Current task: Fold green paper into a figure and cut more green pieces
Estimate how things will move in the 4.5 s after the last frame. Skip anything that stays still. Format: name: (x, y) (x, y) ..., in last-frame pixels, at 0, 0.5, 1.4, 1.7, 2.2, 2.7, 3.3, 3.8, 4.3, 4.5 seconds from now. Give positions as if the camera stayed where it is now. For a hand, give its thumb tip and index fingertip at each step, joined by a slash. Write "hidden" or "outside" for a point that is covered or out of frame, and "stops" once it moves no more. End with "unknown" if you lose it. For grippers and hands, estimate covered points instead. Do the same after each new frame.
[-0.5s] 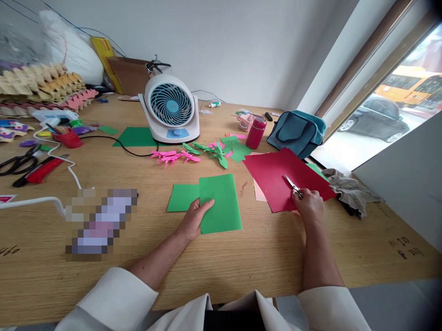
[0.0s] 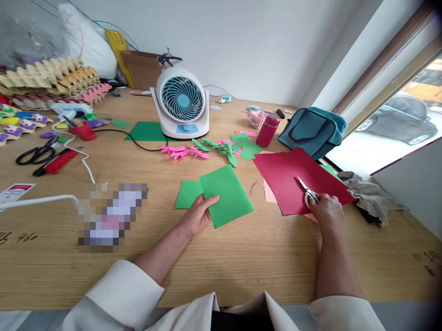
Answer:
white-handled scissors: (308, 193) (270, 193) (248, 225) (249, 223) (249, 224) (249, 223) (251, 219) stops
green paper sheet: (227, 196) (210, 185) (196, 180) (197, 179) (195, 179) (199, 181) (205, 183) (204, 183) (211, 187) (211, 186)
left hand: (221, 196)/(223, 190) (208, 186)/(208, 180) (197, 178)/(196, 175) (197, 177)/(197, 175) (197, 177)/(195, 175) (202, 179)/(200, 177) (208, 182)/(206, 176) (207, 182)/(206, 176) (213, 186)/(210, 178) (213, 186)/(211, 178)
right hand: (311, 197)/(317, 197) (268, 197)/(259, 198) (255, 222)/(238, 242) (255, 221)/(237, 239) (255, 220)/(239, 241) (254, 220)/(237, 237) (254, 216)/(241, 233) stops

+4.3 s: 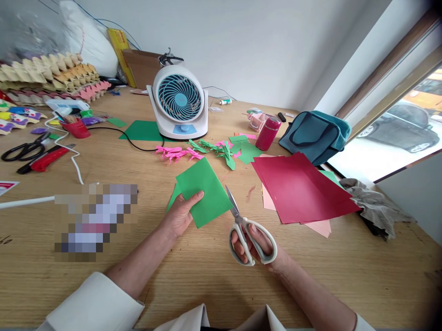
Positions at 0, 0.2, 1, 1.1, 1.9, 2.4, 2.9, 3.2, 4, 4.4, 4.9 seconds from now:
white-handled scissors: (245, 229) (245, 227) (245, 227) (244, 227) (246, 227) (247, 225) (247, 226) (249, 227) (249, 225) (251, 224) (252, 222)
green paper sheet: (204, 192) (204, 191) (209, 196) (209, 196) (217, 203) (217, 204) (217, 203) (222, 209) (225, 213) (227, 216) (229, 220)
left hand: (206, 191)/(205, 182) (206, 191)/(205, 182) (211, 195)/(210, 186) (211, 195)/(210, 187) (217, 201)/(216, 195) (217, 202)/(216, 192) (216, 202)/(216, 195) (221, 207)/(221, 201) (224, 211)/(225, 205) (226, 215)/(227, 206) (228, 218)/(229, 207)
right hand: (250, 224)/(233, 242) (249, 224)/(235, 242) (248, 223)/(234, 241) (248, 224)/(234, 241) (248, 222)/(233, 238) (252, 219)/(232, 237) (251, 220)/(233, 237) (251, 218)/(242, 250) (251, 217)/(244, 243) (253, 216)/(249, 247) (252, 215)/(245, 238)

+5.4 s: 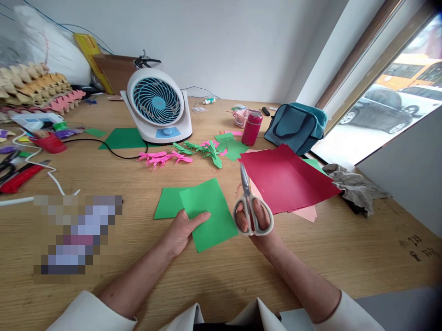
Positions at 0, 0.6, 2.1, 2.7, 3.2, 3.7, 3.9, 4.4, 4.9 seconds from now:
white-handled scissors: (250, 203) (256, 199) (241, 197) (248, 197) (258, 196) (249, 200) (228, 228) (224, 231) (226, 227)
green paper sheet: (209, 214) (242, 192) stops
green paper sheet: (170, 202) (170, 202) (196, 210) (210, 215) (216, 233) (187, 193) (181, 185) (177, 185) (181, 185)
left hand: (212, 213)/(212, 205) (211, 194)/(211, 186) (198, 197)/(195, 198) (204, 199)/(199, 200) (209, 214)/(212, 210) unknown
right hand: (257, 198)/(239, 209) (257, 200)/(243, 205) (232, 209)/(232, 204) (231, 218)/(236, 201) (241, 217)/(241, 200) (247, 208)/(236, 207) (234, 226)/(218, 241) (231, 228)/(215, 251) (231, 223)/(215, 241)

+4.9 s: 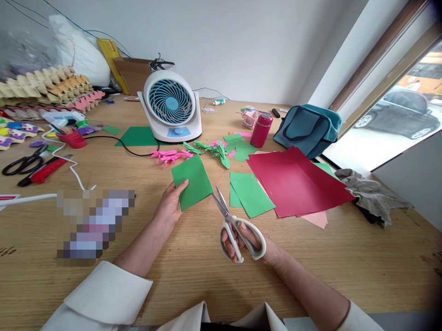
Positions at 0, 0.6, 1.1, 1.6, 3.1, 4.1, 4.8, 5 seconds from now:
white-handled scissors: (234, 226) (236, 222) (236, 221) (237, 220) (237, 221) (241, 218) (244, 215) (243, 215)
green paper sheet: (193, 182) (197, 184) (197, 184) (193, 183) (200, 188) (210, 196) (215, 202) (215, 202)
left hand: (190, 180)/(189, 176) (196, 183)/(197, 178) (201, 188)/(201, 182) (198, 187)/(198, 179) (203, 194)/(205, 188) (212, 203)/(215, 195) (219, 209)/(222, 201) (218, 209)/(221, 201)
right hand: (239, 223)/(223, 240) (240, 219)/(224, 236) (241, 218)/(224, 234) (242, 218)/(228, 233) (241, 219)/(228, 235) (244, 214)/(230, 229) (247, 210)/(237, 229) (246, 211)/(239, 232)

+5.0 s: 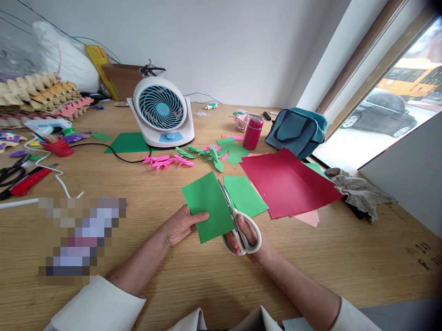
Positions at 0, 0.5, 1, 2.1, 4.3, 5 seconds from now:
white-handled scissors: (236, 219) (238, 218) (240, 218) (255, 204) (283, 193) (283, 193)
green paper sheet: (209, 207) (212, 211) (214, 213) (211, 208) (196, 198) (196, 198)
left hand: (211, 214)/(215, 206) (215, 219)/(220, 211) (216, 221)/(221, 210) (214, 217)/(217, 208) unknown
right hand: (238, 215)/(232, 237) (239, 213)/(233, 234) (239, 213)/(233, 233) (260, 200)/(243, 213) (268, 192)/(266, 188) (238, 222)/(238, 199)

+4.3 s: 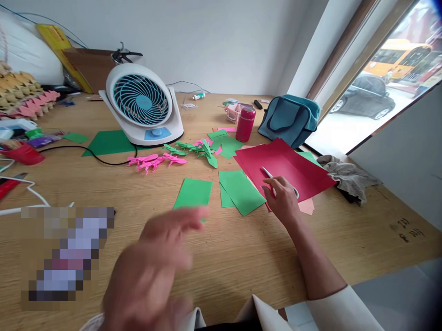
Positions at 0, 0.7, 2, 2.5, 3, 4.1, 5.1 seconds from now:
green paper sheet: (242, 191) (242, 191) (242, 191) (242, 191) (242, 191) (242, 184) (227, 190)
right hand: (265, 186)/(262, 182) (237, 218)/(235, 195) (243, 199)/(252, 187) (246, 203)/(244, 190) (251, 195)/(260, 189) (249, 195)/(254, 179) (245, 194)/(245, 196)

